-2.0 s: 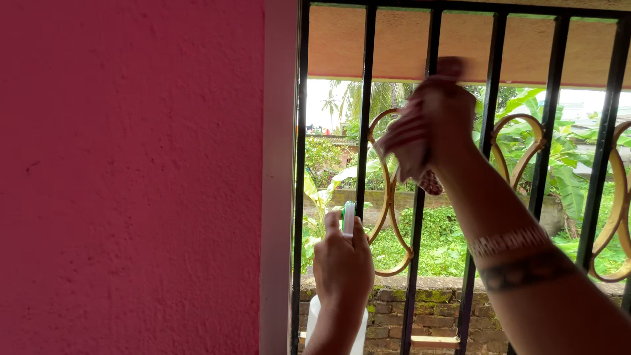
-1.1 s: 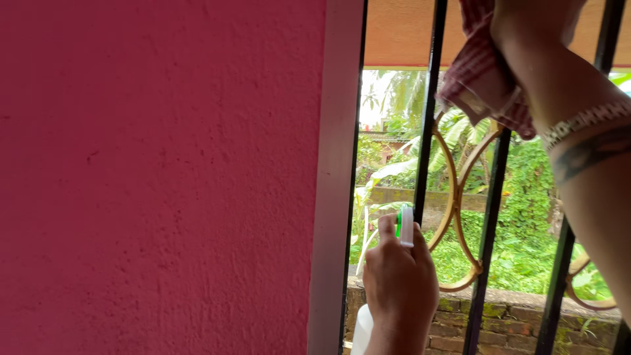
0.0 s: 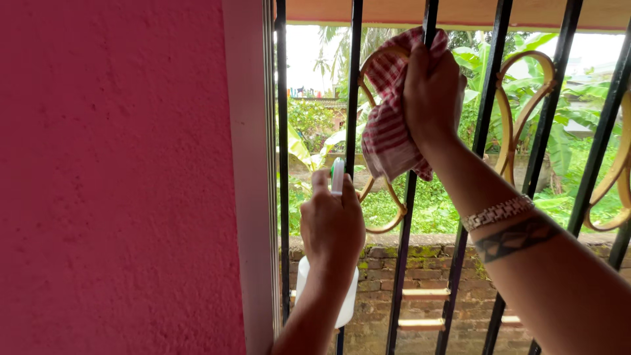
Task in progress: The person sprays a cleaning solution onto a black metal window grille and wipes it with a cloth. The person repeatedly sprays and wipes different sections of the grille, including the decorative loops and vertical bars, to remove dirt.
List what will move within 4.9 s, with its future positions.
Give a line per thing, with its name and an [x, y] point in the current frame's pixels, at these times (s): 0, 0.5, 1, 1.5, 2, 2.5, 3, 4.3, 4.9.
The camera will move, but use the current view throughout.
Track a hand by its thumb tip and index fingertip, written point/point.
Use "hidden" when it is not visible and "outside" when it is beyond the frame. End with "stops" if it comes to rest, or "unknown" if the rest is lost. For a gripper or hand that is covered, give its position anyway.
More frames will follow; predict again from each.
red and white checkered cloth: [394, 108] [404, 34] [397, 73] [394, 160] [411, 19] [408, 50] [402, 105] [417, 148] [420, 182]
right hand: [422, 42]/[412, 72] outside [431, 4]/[428, 26] [422, 103]/[419, 98] outside outside [441, 35]/[424, 77] [475, 74]/[432, 94] [464, 111]/[415, 119]

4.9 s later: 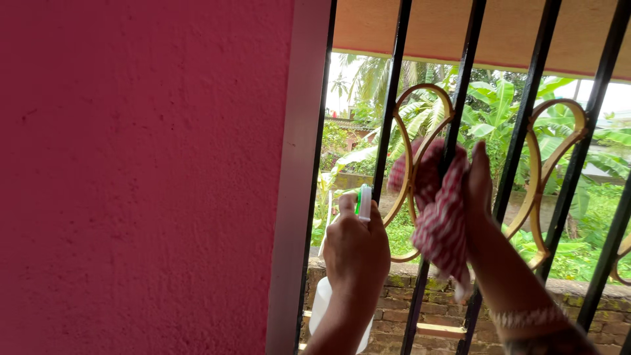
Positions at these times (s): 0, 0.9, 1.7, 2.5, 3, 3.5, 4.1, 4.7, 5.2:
red and white checkered cloth: [437, 207] [420, 231] [466, 109] [474, 122] [457, 123] [444, 123] [452, 125] [425, 145] [390, 90]
right hand: [483, 144]/[435, 148] [451, 182]/[445, 190] [406, 75]/[409, 76] [392, 67]/[406, 101] [376, 120]/[419, 73] [408, 137]/[414, 80] [378, 52]/[412, 98] [411, 108]/[409, 76] [398, 53]/[422, 39]

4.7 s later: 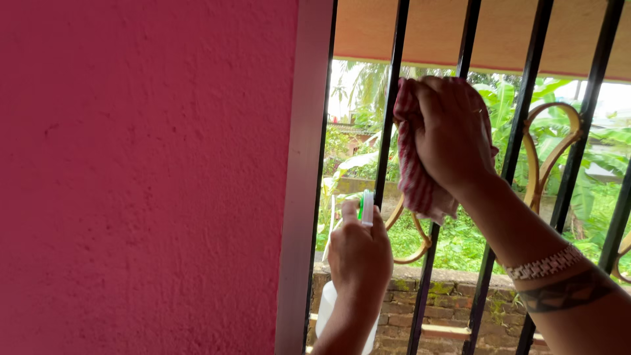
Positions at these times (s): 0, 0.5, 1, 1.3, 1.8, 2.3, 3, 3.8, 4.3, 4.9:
red and white checkered cloth: [429, 153] [394, 99] [376, 85] [378, 57] [369, 100] [379, 91] [371, 97] [379, 61] [383, 104] [403, 195]
left hand: [369, 213]/[351, 207] [372, 212]/[357, 206] [372, 214]/[359, 208] [375, 211]/[354, 201] [369, 211]/[355, 205] [371, 211]/[359, 207] [370, 211]/[352, 206] [376, 210]/[361, 205] [375, 216]/[351, 207] [358, 204]/[347, 203]
right hand: [415, 117]/[413, 86] [401, 64]/[425, 51] [391, 19]/[410, 25] outside [377, 57]/[410, 60] [385, 34]/[411, 38] [375, 58]/[412, 56] [387, 1]/outside [396, 62]/[416, 77] [353, 186]/[366, 185]

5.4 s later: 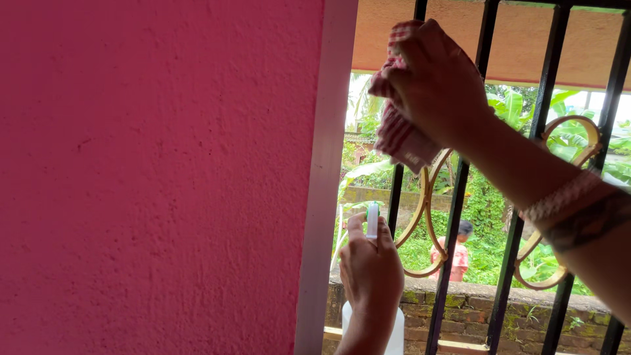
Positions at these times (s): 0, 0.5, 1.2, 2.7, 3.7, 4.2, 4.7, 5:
white spray bottle with green trigger: [373, 290] [373, 293] [369, 293] [413, 240] [400, 183] [392, 180] [398, 173] [395, 173]
red and white checkered cloth: [412, 99] [409, 192] [411, 207] [505, 131] [531, 114] [519, 152] [524, 164] [510, 220]
left hand: [376, 218]/[367, 215] [381, 222]/[363, 218] [368, 215]/[361, 218] [428, 134]/[415, 125] [429, 94]/[411, 90] [431, 120]/[403, 71] [444, 124]/[399, 137] [447, 125]/[391, 129]
right hand: [381, 94]/[398, 86] [378, 191]/[383, 173] [376, 211]/[380, 197] [511, 118]/[491, 94] [524, 105]/[537, 80] [513, 136]/[535, 140] [517, 150]/[539, 156] [494, 206]/[508, 205]

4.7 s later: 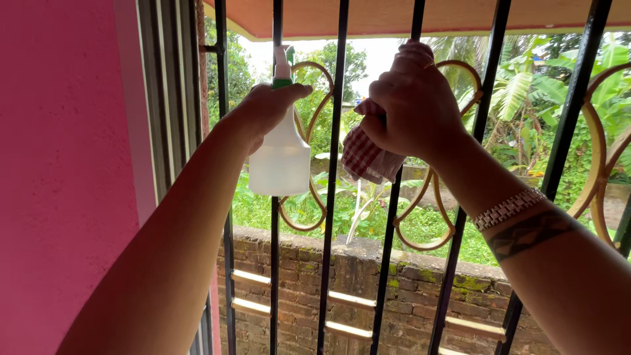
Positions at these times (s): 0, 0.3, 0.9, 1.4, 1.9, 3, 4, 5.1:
white spray bottle with green trigger: [280, 140] [281, 141] [284, 141] [299, 148] [295, 143] [292, 141] [297, 148] [302, 146]
red and white checkered cloth: [378, 126] [379, 184] [391, 176] [411, 9] outside outside [333, 124] [338, 128]
left hand: [309, 91]/[291, 106] [313, 91]/[287, 100] [308, 91]/[293, 102] [315, 100]/[281, 101] [317, 95]/[300, 101] [308, 98]/[291, 104] [312, 110]/[295, 109] [314, 109]/[298, 110]
right hand: [371, 112]/[389, 117] [360, 170]/[380, 169] [384, 170]/[371, 158] outside outside outside [332, 113]/[341, 80] [334, 110]/[344, 91]

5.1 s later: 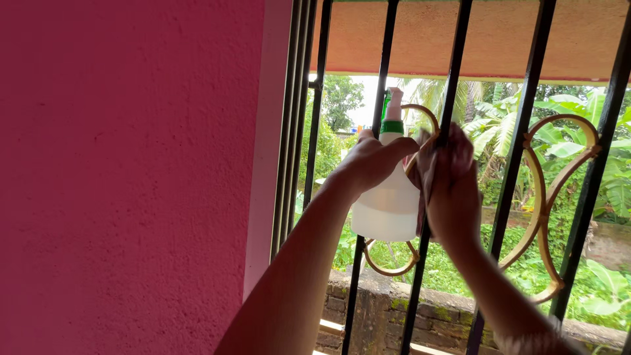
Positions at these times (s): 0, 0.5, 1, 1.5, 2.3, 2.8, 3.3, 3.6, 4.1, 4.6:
red and white checkered cloth: [442, 168] [434, 185] [437, 83] [431, 202] [444, 103] [431, 215] [436, 131] [442, 84] [430, 203] [431, 162]
right hand: [443, 151]/[447, 131] [437, 172]/[442, 152] [455, 59]/[447, 56] [439, 192]/[434, 171] [464, 86]/[455, 88] [444, 202]/[434, 179] [455, 113]/[443, 101] [461, 56]/[453, 61] [441, 190]/[430, 168] [449, 140]/[431, 132]

